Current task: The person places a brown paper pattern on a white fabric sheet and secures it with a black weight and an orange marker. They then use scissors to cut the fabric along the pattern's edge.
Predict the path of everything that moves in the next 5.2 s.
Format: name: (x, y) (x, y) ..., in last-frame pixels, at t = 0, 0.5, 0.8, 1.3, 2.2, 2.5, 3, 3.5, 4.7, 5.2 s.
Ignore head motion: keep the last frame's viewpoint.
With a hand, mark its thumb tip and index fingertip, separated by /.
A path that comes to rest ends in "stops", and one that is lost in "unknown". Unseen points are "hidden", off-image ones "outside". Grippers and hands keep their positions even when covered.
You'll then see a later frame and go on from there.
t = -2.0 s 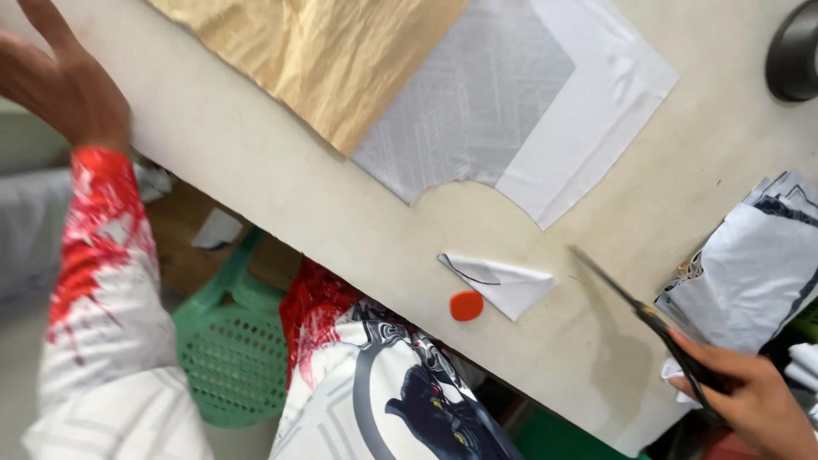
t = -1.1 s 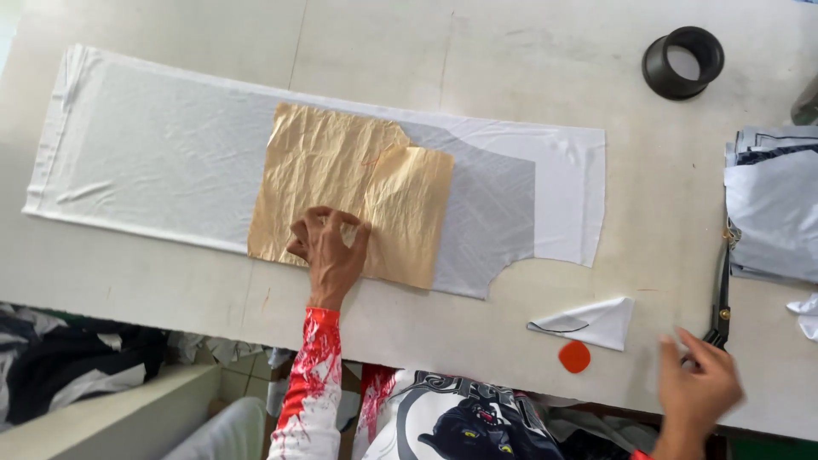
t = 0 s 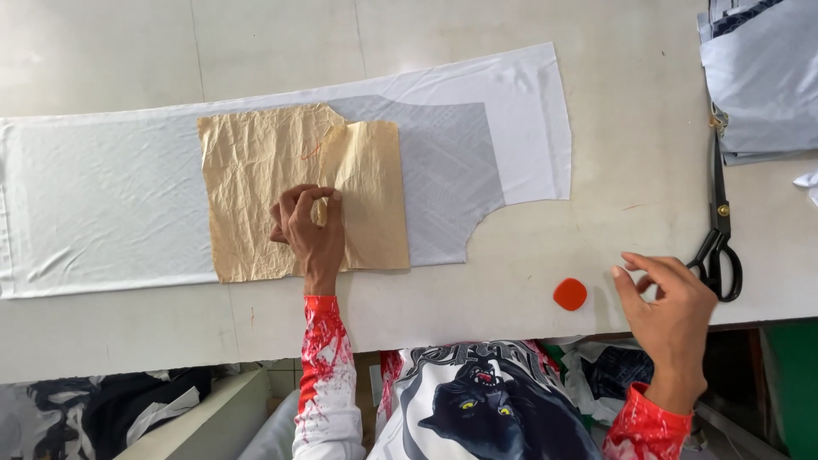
black tailor scissors: (721, 215) (721, 215) (721, 215) (721, 215) (721, 215) (721, 215) (724, 217) (693, 267) (538, 273) (537, 271)
brown paper pattern: (304, 194) (304, 196) (326, 196) (344, 198) stops
left hand: (337, 195)/(331, 194) (342, 163)/(336, 164) (450, 140)/(443, 135) (483, 177)/(478, 156) (502, 197)/(488, 147) (501, 201)/(488, 145) (498, 201)/(485, 142) stops
right hand: (614, 270)/(623, 259) (569, 257)/(571, 245) (525, 225)/(521, 208) (500, 202)/(514, 171) (513, 218)/(508, 206) (520, 217)/(518, 207) (695, 274)/(717, 256) (668, 336)/(698, 285) (549, 334)/(548, 294) (547, 333)/(547, 291)

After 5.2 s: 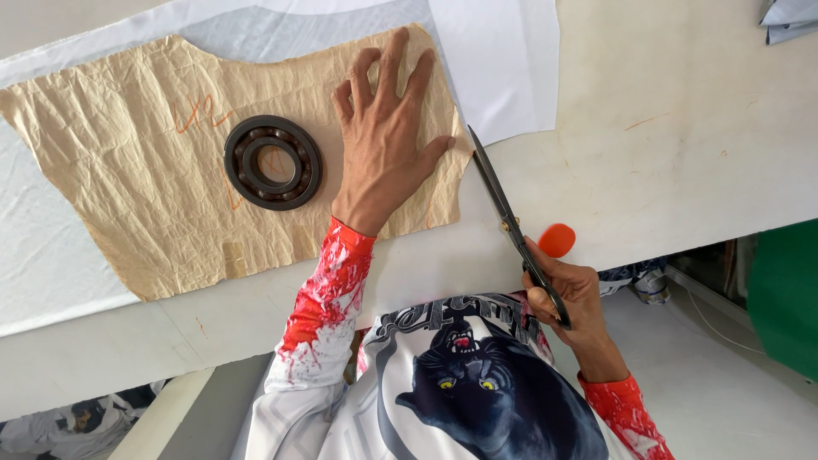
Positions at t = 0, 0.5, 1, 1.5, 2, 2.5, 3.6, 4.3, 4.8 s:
black tailor scissors: (514, 226) (512, 227) (507, 213) (502, 213) (500, 198) (500, 187) (492, 163) (488, 154) (484, 143)
left hand: (451, 145)/(428, 58) (450, 145)/(427, 58) (449, 145)/(427, 56) (448, 146)/(427, 57) (455, 140)/(429, 55) (455, 139)/(431, 52) (453, 147)/(425, 34) (454, 145)/(414, 23) (454, 144)/(418, 27)
right hand: (528, 296)/(526, 241) (526, 295)/(528, 242) (518, 283)/(522, 230) (506, 283)/(516, 232) (497, 273)/(512, 220) (494, 264)/(511, 208) (482, 244)/(500, 187) (479, 235)/(497, 177) (476, 225)/(495, 164)

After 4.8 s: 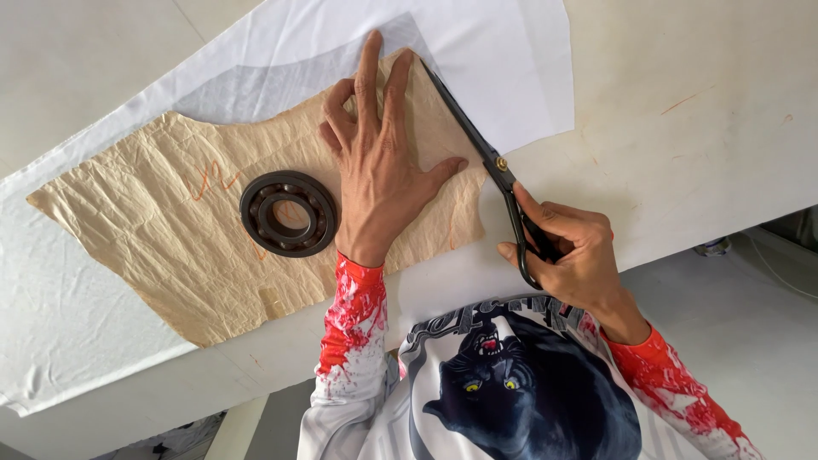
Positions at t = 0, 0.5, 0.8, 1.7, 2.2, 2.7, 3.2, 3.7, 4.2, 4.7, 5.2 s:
black tailor scissors: (498, 169) (494, 157) (486, 147) (572, 81) (599, 17) outside outside outside outside outside outside
left hand: (467, 165)/(409, 57) (467, 166)/(407, 57) (467, 164)/(407, 58) (421, 118)/(408, 69) (416, 114)/(412, 62) (417, 114)/(411, 57) (420, 113)/(412, 55) (412, 111)/(410, 57) (413, 114)/(409, 55) (410, 119)/(406, 57) (402, 111)/(407, 92)
right hand: (502, 246)/(514, 183) (500, 238)/(509, 175) (490, 231)/(501, 162) (658, 119)/(609, 77) (717, 39)/outside outside outside outside outside outside outside

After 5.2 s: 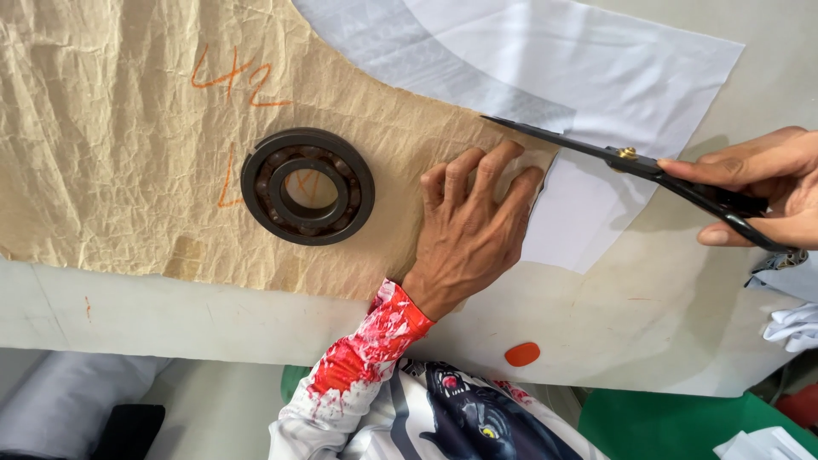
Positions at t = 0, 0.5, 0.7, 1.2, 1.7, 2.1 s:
black tailor scissors: (629, 161) (615, 156) (602, 152) (587, 150) (572, 146) (555, 145)
left hand: (512, 185)/(532, 176) (499, 186)/(518, 197) (497, 187)/(518, 197) (501, 197)/(517, 204) (360, 127)/(350, 104) (358, 125)/(351, 98)
right hand: (700, 240)/(661, 159) (680, 235)/(649, 152) (672, 231)/(643, 151) (653, 233)/(627, 148) (631, 235)/(608, 147) (606, 238)/(592, 151)

